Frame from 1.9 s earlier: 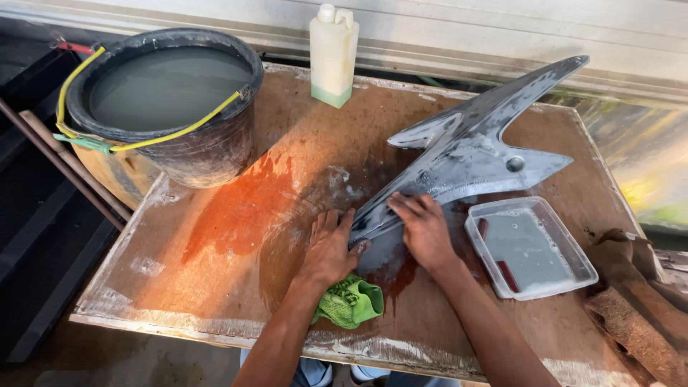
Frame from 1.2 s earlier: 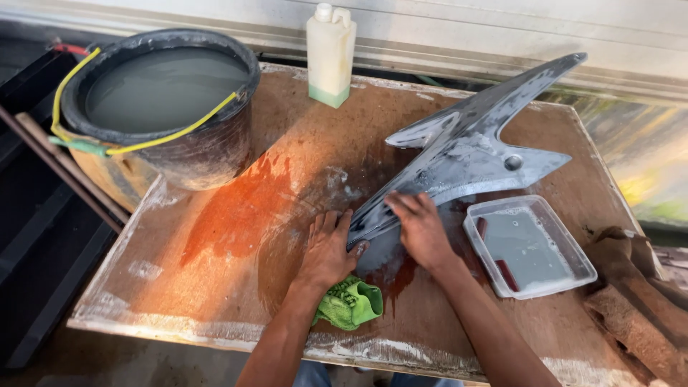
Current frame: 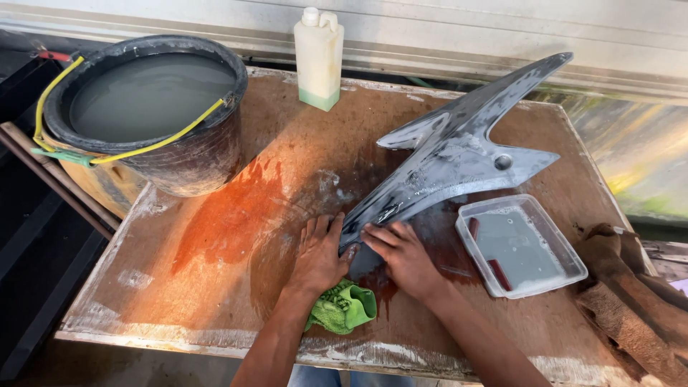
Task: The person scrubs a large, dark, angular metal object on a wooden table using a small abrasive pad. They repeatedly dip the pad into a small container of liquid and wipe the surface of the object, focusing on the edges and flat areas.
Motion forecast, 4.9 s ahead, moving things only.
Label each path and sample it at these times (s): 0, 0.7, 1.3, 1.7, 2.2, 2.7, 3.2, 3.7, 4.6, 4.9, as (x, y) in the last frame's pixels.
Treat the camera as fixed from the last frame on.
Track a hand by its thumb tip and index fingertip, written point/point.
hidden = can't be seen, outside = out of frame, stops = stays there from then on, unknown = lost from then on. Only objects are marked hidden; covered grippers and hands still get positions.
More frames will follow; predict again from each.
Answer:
small abrasive pad: hidden hidden (393, 193) (392, 195) (390, 197) (389, 199) (384, 204) (378, 210) hidden hidden
right hand: (385, 255)/(358, 236) (381, 238)/(357, 225) (396, 212)/(376, 199) (395, 215)/(376, 205) (368, 234)/(352, 222) (392, 220)/(374, 206) (384, 220)/(368, 209) (375, 224)/(359, 215) (381, 223)/(367, 213) (380, 223)/(368, 214)

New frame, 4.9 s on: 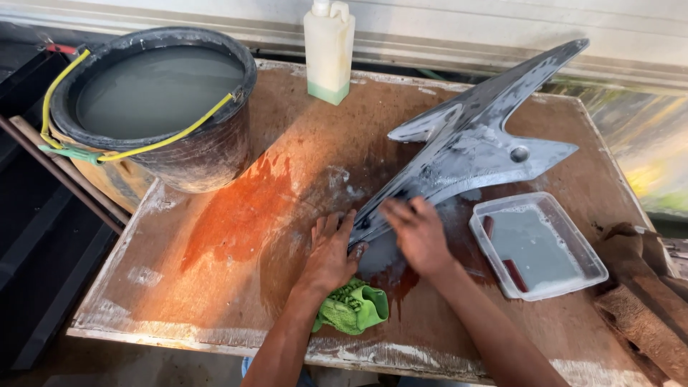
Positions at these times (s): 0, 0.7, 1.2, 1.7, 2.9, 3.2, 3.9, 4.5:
right hand: (392, 222)/(380, 213) (393, 222)/(383, 206) (399, 213)/(387, 203) (393, 224)/(376, 212) (397, 212)/(387, 199) (399, 208)/(392, 203) (382, 226)/(372, 214) (408, 212)/(389, 199)

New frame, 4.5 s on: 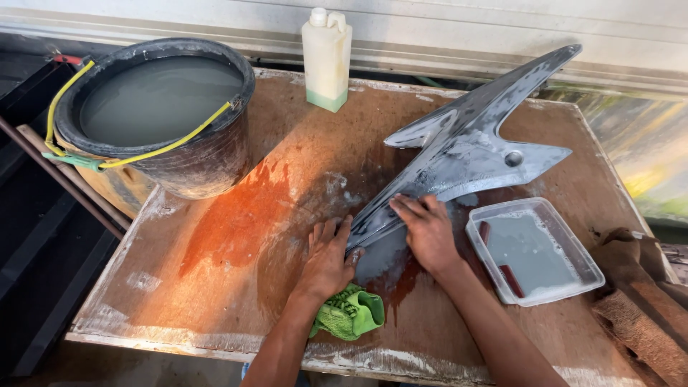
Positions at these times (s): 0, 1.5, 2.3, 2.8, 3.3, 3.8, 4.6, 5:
right hand: (406, 216)/(388, 203) (419, 220)/(394, 198) (407, 228)/(382, 213) (395, 241)/(365, 225) (401, 236)/(373, 220) (388, 248)/(360, 237) (411, 231)/(378, 216) (410, 233)/(381, 220)

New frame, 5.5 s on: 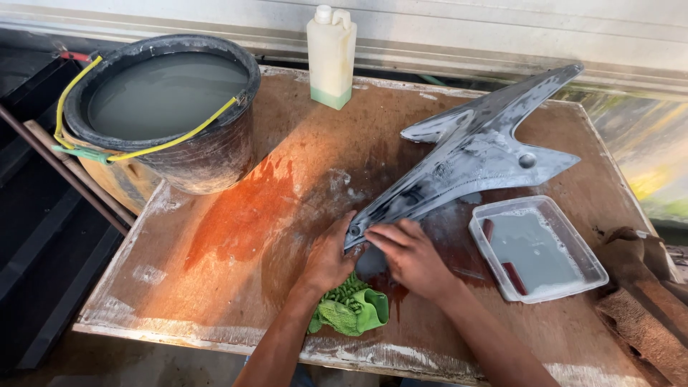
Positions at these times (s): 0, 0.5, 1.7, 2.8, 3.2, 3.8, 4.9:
left hand: (360, 247)/(353, 212) (360, 243)/(350, 210) (361, 244)/(351, 212) (362, 248)/(351, 216) (364, 243)/(354, 214) (354, 235)/(348, 206) (337, 222)/(347, 215)
right hand: (393, 247)/(365, 238) (389, 241)/(365, 233) (428, 210)/(408, 196) (392, 235)/(361, 217) (387, 235)/(355, 220) (423, 217)/(402, 200) (368, 231)/(345, 214)

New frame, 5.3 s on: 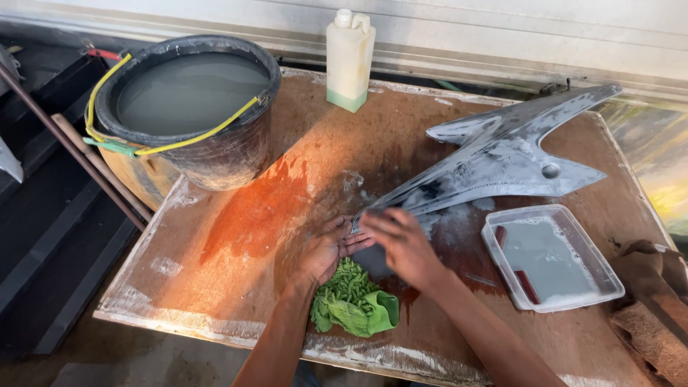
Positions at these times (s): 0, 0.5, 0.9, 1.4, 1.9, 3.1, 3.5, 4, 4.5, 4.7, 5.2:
right hand: (380, 235)/(358, 227) (382, 216)/(364, 208) (379, 235)/(350, 230) (373, 236)/(352, 234) (369, 235)/(352, 229) (377, 215)/(361, 201) (381, 231)/(353, 226) (369, 236)/(355, 231) (380, 230)/(354, 221) (379, 213)/(361, 201) (379, 226)/(356, 220)

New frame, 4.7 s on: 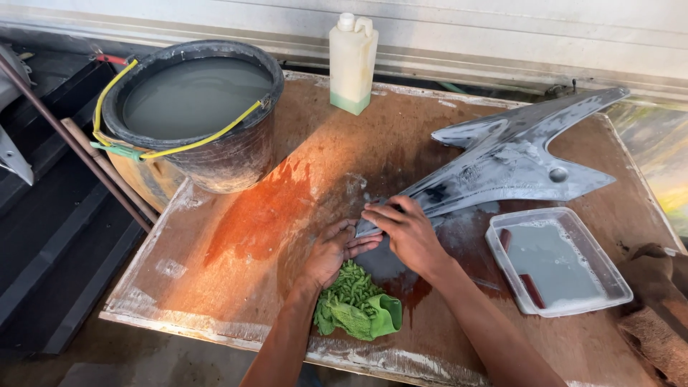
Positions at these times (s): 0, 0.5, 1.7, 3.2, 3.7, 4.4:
right hand: (384, 216)/(367, 204) (384, 228)/(361, 223) (378, 233)/(363, 226) (391, 231)/(371, 224) (389, 232)/(377, 231) (372, 237)/(358, 234)

